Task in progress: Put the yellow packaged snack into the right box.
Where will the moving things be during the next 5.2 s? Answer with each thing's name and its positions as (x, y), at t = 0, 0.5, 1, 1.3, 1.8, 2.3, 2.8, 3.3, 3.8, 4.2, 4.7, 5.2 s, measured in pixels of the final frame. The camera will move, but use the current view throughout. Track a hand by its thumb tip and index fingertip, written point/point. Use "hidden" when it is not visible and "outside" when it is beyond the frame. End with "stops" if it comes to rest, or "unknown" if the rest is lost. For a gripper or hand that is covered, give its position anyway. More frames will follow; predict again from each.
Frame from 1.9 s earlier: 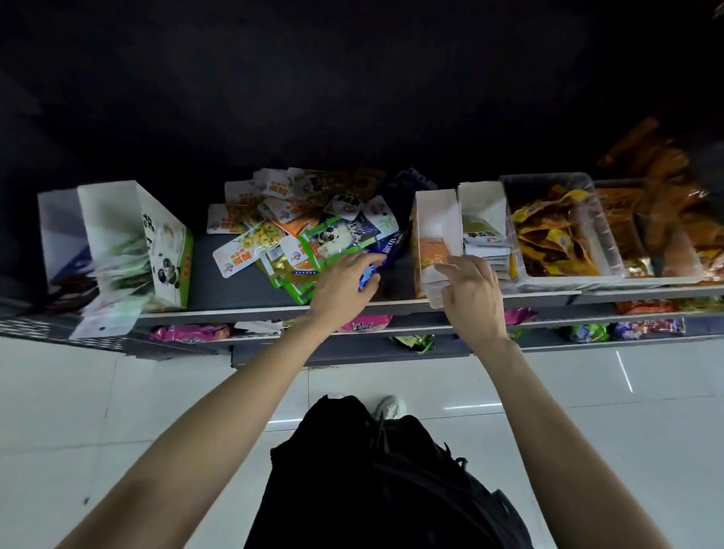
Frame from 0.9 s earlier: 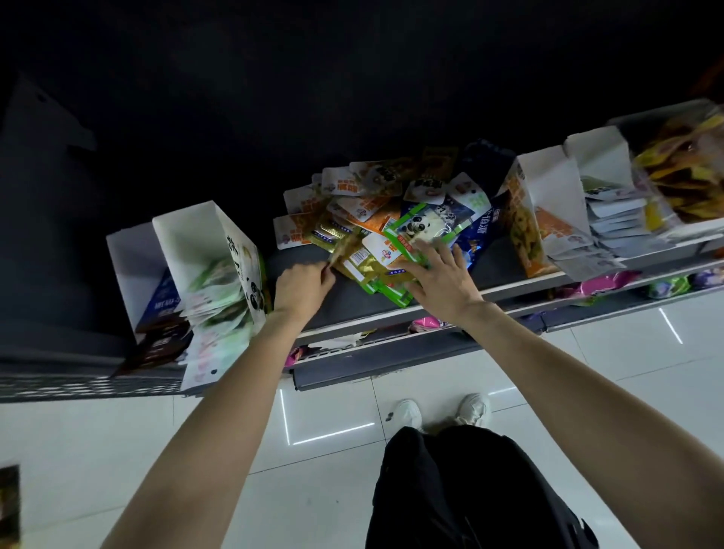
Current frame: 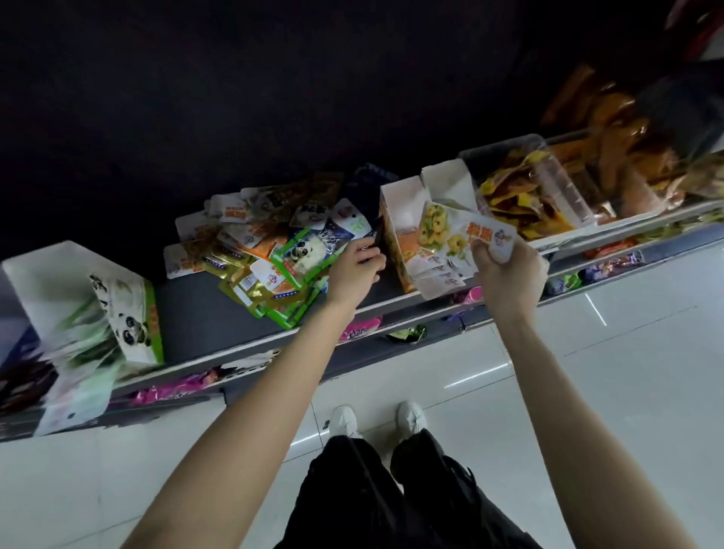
green panda snack packet: (320, 243) (320, 243) (320, 243) (318, 245) (323, 250) (98, 338) (38, 313) (61, 318) (74, 319) stops
orange and white snack packet: (464, 233) (414, 244) stops
yellow-gold snack packet: (246, 291) (246, 291) (246, 291) (246, 291) (246, 291) (246, 291) (246, 291) (246, 291) (246, 291) (237, 294) (227, 297) (211, 305)
left hand: (380, 257)/(375, 244) (409, 263)/(399, 242) (306, 294)/(300, 274) (289, 300)/(282, 284) (281, 288)/(263, 269) (62, 355)/(52, 351) (44, 352)/(10, 322) (52, 363)/(20, 329) (143, 344)/(148, 321) (267, 300)/(244, 265) (236, 337)/(197, 294) (183, 340)/(182, 322)
right hand: (480, 238)/(483, 249) (432, 254)/(424, 252) (351, 262)/(341, 257) (328, 248)/(331, 239) (330, 263)/(332, 238) (111, 340)/(111, 320) (42, 296)/(42, 293) (83, 328)/(68, 332) (270, 307)/(263, 287) (284, 303)/(276, 276) (281, 303)/(274, 275) (218, 291)/(233, 283)

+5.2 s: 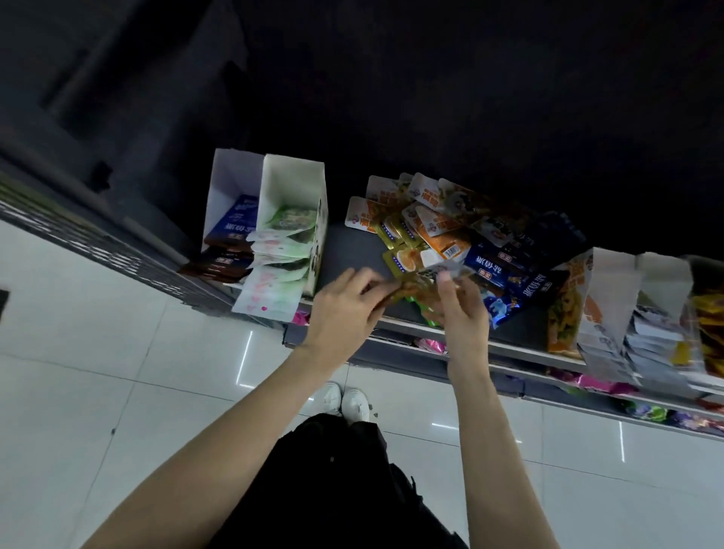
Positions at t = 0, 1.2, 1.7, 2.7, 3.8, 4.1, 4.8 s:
yellow-gold snack packet: (421, 282) outside (671, 306) (670, 311) hidden hidden hidden
yellow-gold snack packet: hidden (457, 295) (457, 295) (441, 297) outside outside (693, 302)
left hand: (381, 297)/(390, 282) (598, 317)/(576, 288) (586, 328)/(586, 292) (423, 306)/(425, 302) (605, 290)/(608, 253) (600, 305)/(583, 262) (585, 301)/(586, 272)
right hand: (440, 275)/(442, 271) outside (687, 340)/(679, 322) (453, 318)/(453, 299) outside outside (687, 319)/(672, 295)

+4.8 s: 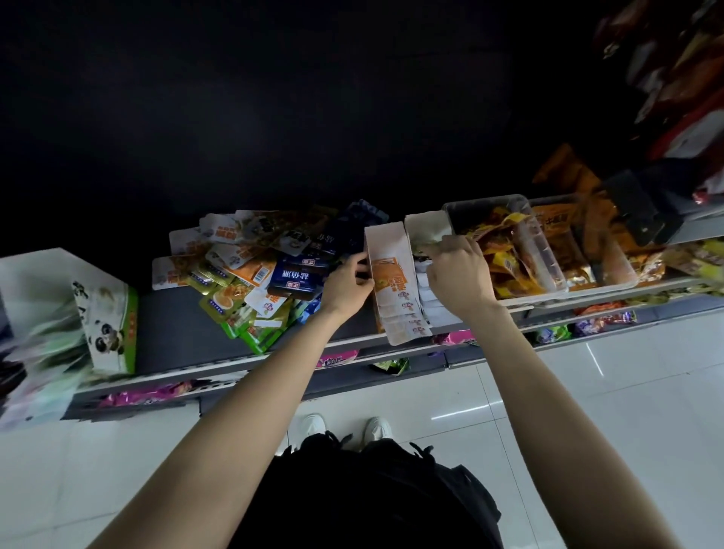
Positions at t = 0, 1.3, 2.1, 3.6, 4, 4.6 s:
yellow-gold snack packet: (429, 249) (409, 261) hidden hidden hidden hidden
yellow-gold snack packet: (270, 316) (259, 329) (354, 287) (429, 238) (433, 246) (433, 246)
left hand: (372, 278)/(367, 251) (260, 309)/(265, 317) (311, 277)/(320, 257) (382, 290)/(370, 261) (340, 309)/(335, 293) (255, 309)/(238, 282)
right hand: (440, 263)/(428, 246) (269, 345)/(263, 345) (391, 294)/(397, 310) (443, 242)/(428, 233) (391, 289)/(374, 281) (291, 315)/(271, 284)

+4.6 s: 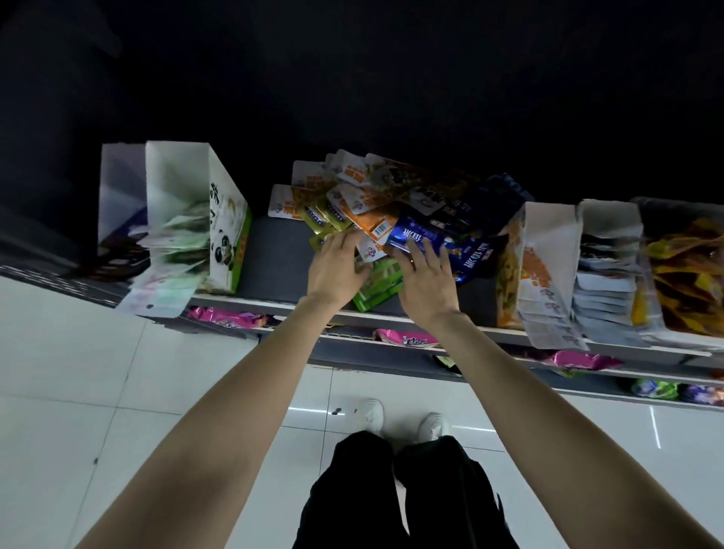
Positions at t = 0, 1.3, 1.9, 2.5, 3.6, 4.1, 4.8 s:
orange and white snack packet: (369, 220) (362, 281) (365, 254) (663, 260) (543, 263) (543, 263) hidden
orange and white snack packet: hidden hidden (378, 270) (378, 270) (378, 270) (386, 261) (580, 239)
left hand: (369, 262)/(358, 229) (347, 302)/(355, 260) (373, 255)/(371, 245) (650, 248)/(658, 241) (360, 264)/(354, 255) (375, 268)/(373, 242) (584, 228)/(583, 223)
right hand: (405, 280)/(393, 240) (389, 286)/(385, 258) (384, 261)/(382, 256) (673, 267)/(692, 271) (460, 289)/(449, 270) (425, 285)/(427, 250) (592, 252)/(619, 236)

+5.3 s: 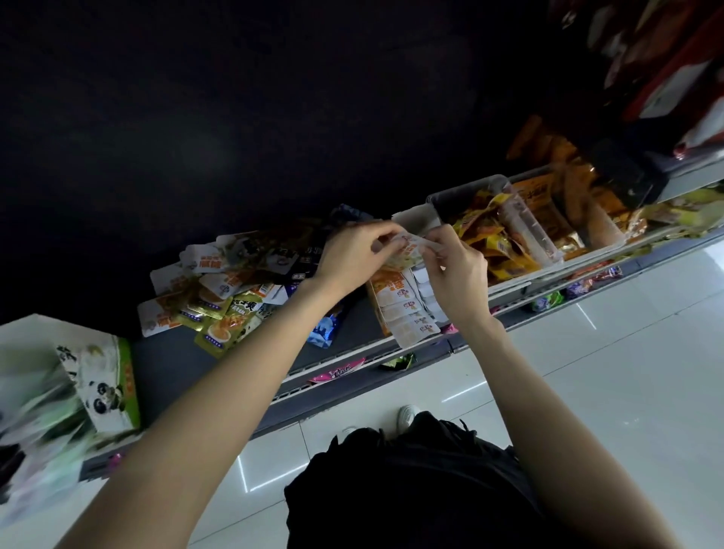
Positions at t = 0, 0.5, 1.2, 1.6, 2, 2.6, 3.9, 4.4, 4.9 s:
orange and white snack packet: (405, 251) (389, 271) (384, 277) (384, 277) (384, 277) (384, 277) hidden hidden hidden
orange and white snack packet: (228, 282) (228, 282) (228, 282) (220, 285) (234, 301) (236, 342) (378, 273) stops
orange and white snack packet: hidden hidden hidden hidden hidden (241, 308) (241, 308) (237, 319) (317, 341)
left hand: (403, 237)/(409, 236) (377, 290)/(385, 265) (245, 343)/(224, 326) (240, 338)/(222, 321) (230, 340)/(219, 335) (233, 344)/(226, 332) (280, 324)/(273, 318) (236, 335)/(234, 341) (291, 368)/(287, 348)
right hand: (432, 247)/(432, 244) (415, 291)/(406, 283) (302, 326)/(296, 312) (253, 297)/(235, 287) (277, 333)/(268, 334) (256, 351)/(238, 315) (360, 316)/(343, 307) (260, 337)/(249, 330) (336, 331)/(346, 312)

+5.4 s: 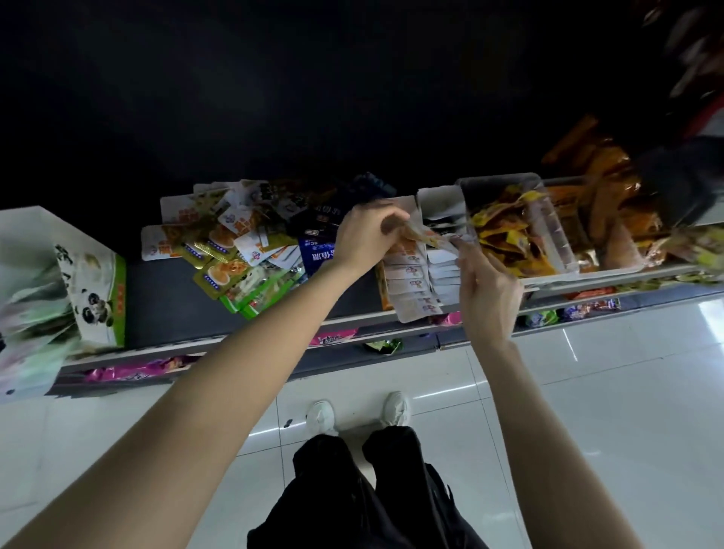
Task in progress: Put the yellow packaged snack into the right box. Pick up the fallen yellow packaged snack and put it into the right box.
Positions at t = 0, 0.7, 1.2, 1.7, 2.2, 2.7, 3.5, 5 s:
orange and white snack packet: (420, 235) (401, 240) stops
yellow-gold snack packet: hidden (264, 239) (271, 245) (297, 282) (251, 294) (357, 279) (413, 372) (413, 372)
left hand: (401, 228)/(408, 212) (272, 281)/(268, 267) (257, 310)/(237, 281) (279, 296)/(256, 264) (183, 285)/(178, 291) (291, 352)/(319, 343) (413, 262)/(407, 238) (427, 415)/(426, 408)
right hand: (468, 254)/(453, 245) (350, 274)/(335, 259) (280, 269)/(273, 239) (301, 301)/(289, 275) (280, 289)/(277, 260) (343, 285)/(360, 272) (463, 292)/(471, 297) (485, 439)/(479, 427)

